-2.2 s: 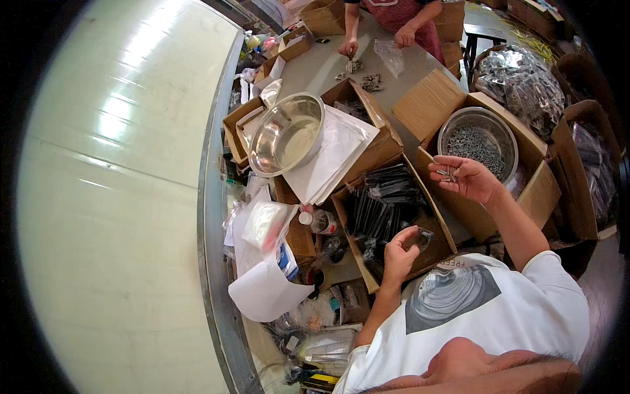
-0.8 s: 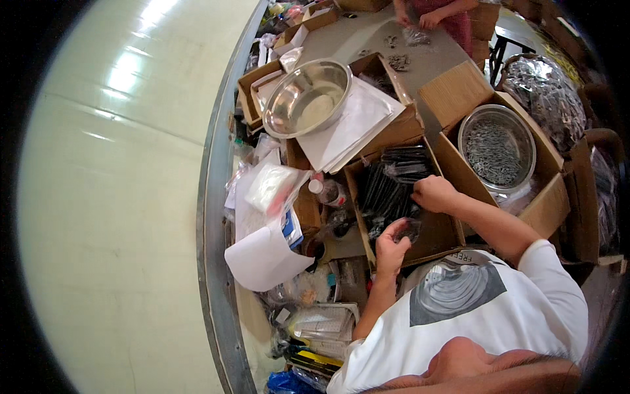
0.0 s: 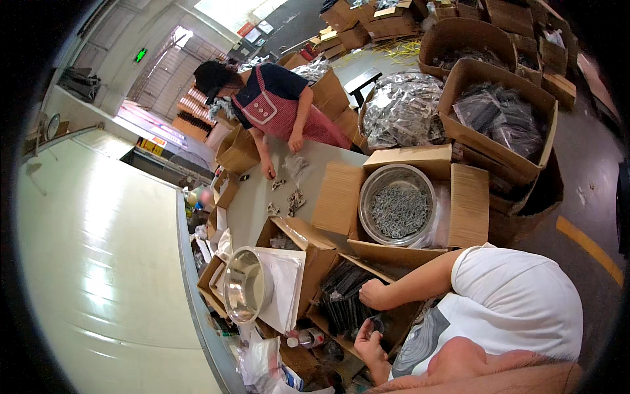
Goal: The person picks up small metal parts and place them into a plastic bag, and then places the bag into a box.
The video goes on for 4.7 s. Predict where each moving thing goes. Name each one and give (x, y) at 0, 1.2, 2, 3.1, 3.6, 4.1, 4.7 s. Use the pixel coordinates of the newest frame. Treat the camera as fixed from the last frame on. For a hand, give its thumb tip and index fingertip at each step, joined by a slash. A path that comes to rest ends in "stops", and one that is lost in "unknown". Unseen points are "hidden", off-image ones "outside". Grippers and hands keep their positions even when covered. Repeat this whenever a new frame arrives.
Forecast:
clear plastic bag: (375, 325) (374, 324) (376, 319) (490, 118) (471, 98) hidden hidden
left hand: (377, 330)/(367, 320) (377, 320)/(372, 310) (370, 322)/(362, 323) (374, 303)/(360, 298) (373, 307)/(364, 304) (378, 310)/(368, 306) (390, 306)/(383, 301)
right hand: (370, 301)/(373, 298) (377, 323)/(371, 319) (379, 317)/(376, 310) (492, 118)/(482, 109) (484, 101)/(497, 108) (442, 218)/(434, 212) (425, 218)/(427, 214)

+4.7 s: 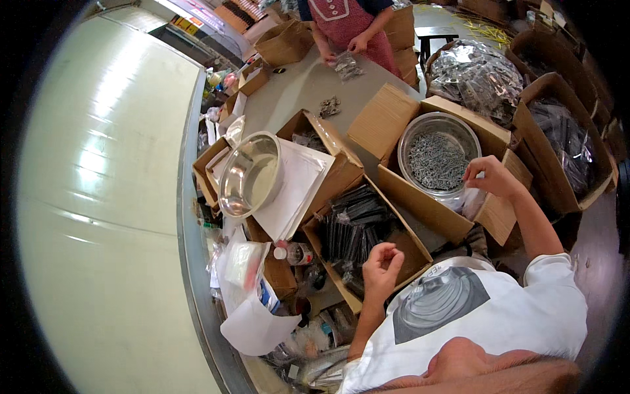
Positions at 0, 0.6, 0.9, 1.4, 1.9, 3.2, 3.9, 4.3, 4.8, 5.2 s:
clear plastic bag: (472, 200) (451, 226) (430, 232) (388, 236) (401, 255) (360, 286) (380, 268) (393, 257) (400, 256) (391, 262)
wrapped long black metal part: hidden hidden hidden hidden hidden (378, 248) (369, 239) (389, 256) (398, 256) (389, 263)
left hand: (400, 253)/(394, 245) (437, 239)/(439, 227) (417, 246)/(419, 241) (393, 251)/(399, 245) (402, 253)/(402, 255) (348, 295)/(352, 289) (373, 277)/(372, 265) (397, 261)/(393, 243) (397, 263)/(396, 244) (389, 268)/(389, 250)
right hand: (468, 183)/(471, 180) (432, 178)/(433, 181) (413, 201)/(410, 189) (406, 254)/(399, 251) (412, 251)/(405, 248) (384, 242)/(376, 243) (375, 246)/(374, 234) (400, 252)/(393, 244) (446, 173)/(440, 163) (455, 140)/(442, 142)

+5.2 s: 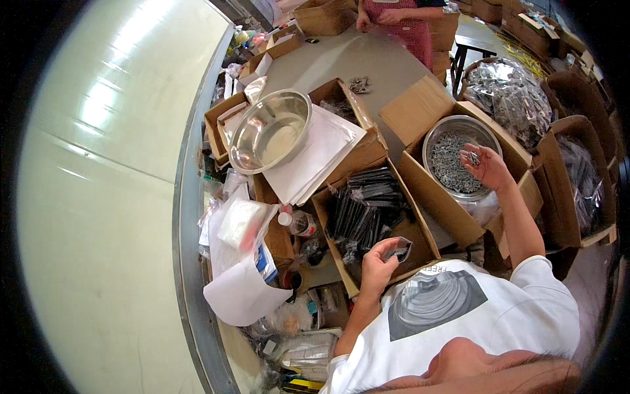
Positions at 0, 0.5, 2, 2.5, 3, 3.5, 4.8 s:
clear plastic bag: (398, 251) (400, 252) (408, 249) (405, 247) (418, 246) (423, 239) hidden
handful of small screws: (471, 159) (471, 170) (444, 197) hidden hidden hidden hidden
left hand: (395, 257)/(398, 239) (398, 260)/(400, 240) (403, 256)/(406, 238) (407, 254)/(407, 235) (405, 250)/(403, 244) (402, 243)/(384, 243) (441, 239)/(444, 221)
right hand: (481, 148)/(467, 146) (481, 167)/(467, 152) (447, 185)/(436, 190) (421, 250)/(413, 243) (426, 247)/(423, 238) (445, 233)/(447, 228) (469, 207)/(468, 212)

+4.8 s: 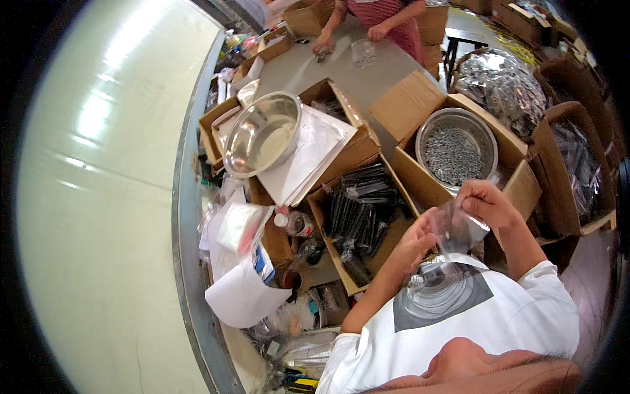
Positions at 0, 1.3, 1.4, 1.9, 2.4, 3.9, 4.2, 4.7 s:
clear plastic bag: (455, 227) (385, 243) (387, 264) (378, 265) (384, 265) (392, 251) (395, 241) (410, 239)
wrapped long black metal part: hidden hidden hidden hidden (367, 184) (374, 210) (395, 238) (408, 239)
left hand: (436, 233)/(440, 215) (382, 247)/(378, 254) (371, 254)/(366, 257) (359, 272)/(362, 268) (364, 272)/(370, 264) (382, 257)/(384, 246) (395, 246)/(394, 230) (404, 246)/(405, 228)
right hand: (463, 200)/(462, 205) (406, 262)/(401, 256) (404, 272)/(400, 266) (399, 215)/(399, 214) (373, 198)/(370, 185) (378, 220)/(380, 209) (400, 242)/(393, 230) (445, 172)/(442, 164)

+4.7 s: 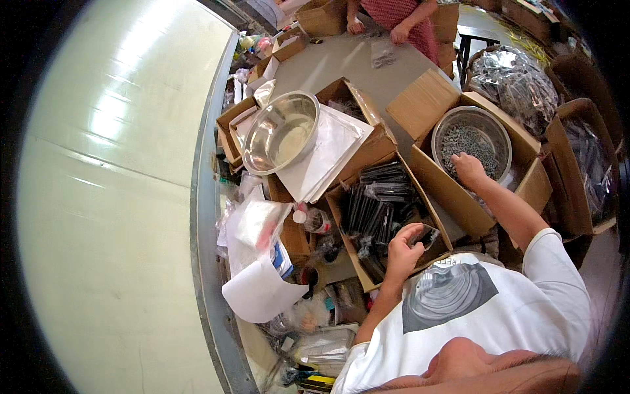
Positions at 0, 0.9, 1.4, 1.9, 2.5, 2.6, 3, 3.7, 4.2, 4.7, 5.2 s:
clear plastic bag: (425, 236) (421, 231) (422, 234) (419, 235) (419, 236) (418, 236) (419, 236) (416, 240) (424, 235) (424, 239) (587, 144)
left hand: (419, 243)/(421, 226) (418, 241)/(419, 221) (417, 241)/(416, 223) (415, 243)/(414, 225) (415, 243)/(414, 225) (416, 243)/(414, 225) (415, 243)/(415, 225) (419, 242)/(417, 223) (410, 244)/(410, 239) (410, 237)/(396, 244) (427, 230)/(419, 224)
right hand: (460, 170)/(457, 162) (427, 197)/(418, 202) (463, 164)/(461, 157) (472, 138)/(460, 136) (467, 149)/(457, 138) (467, 148)/(457, 139) (467, 149)/(458, 139) (423, 237)/(414, 235) (438, 235)/(438, 228) (439, 237)/(440, 231) (582, 160)/(589, 155)

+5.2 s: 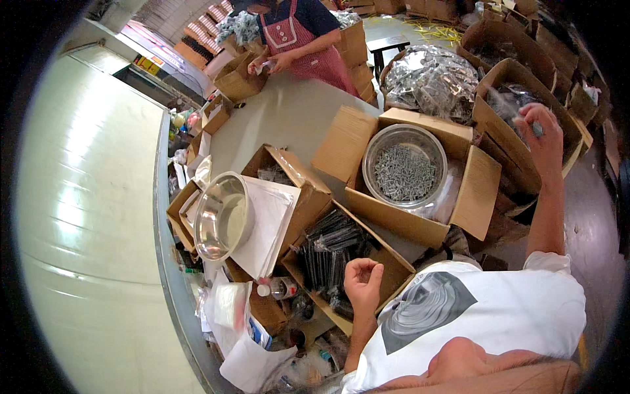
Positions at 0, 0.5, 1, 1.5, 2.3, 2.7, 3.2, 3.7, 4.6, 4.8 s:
clear plastic bag: hidden (440, 209) (400, 249) (362, 256) (368, 292) (364, 298) (367, 293) (375, 280) (376, 275) (374, 270)
wrapped long black metal part: hidden hidden hidden hidden hidden hidden hidden (341, 235) (340, 236) (344, 252)
left hand: (380, 265)/(370, 262) (378, 271)/(372, 269) (391, 264)/(391, 261) (379, 272)/(381, 271) (356, 291)/(351, 294) (353, 307)/(358, 303) (354, 303)/(358, 294) (363, 288)/(367, 277) (368, 281)/(369, 271) (371, 277)/(366, 267)
right hand: (514, 128)/(520, 120) (437, 198)/(437, 196) (402, 219)/(412, 220) (386, 277)/(373, 264) (390, 298)/(387, 295) (381, 244)/(377, 243) (347, 232)/(343, 224) (348, 236)/(348, 229) (342, 232)/(340, 225) (351, 251)/(349, 242)

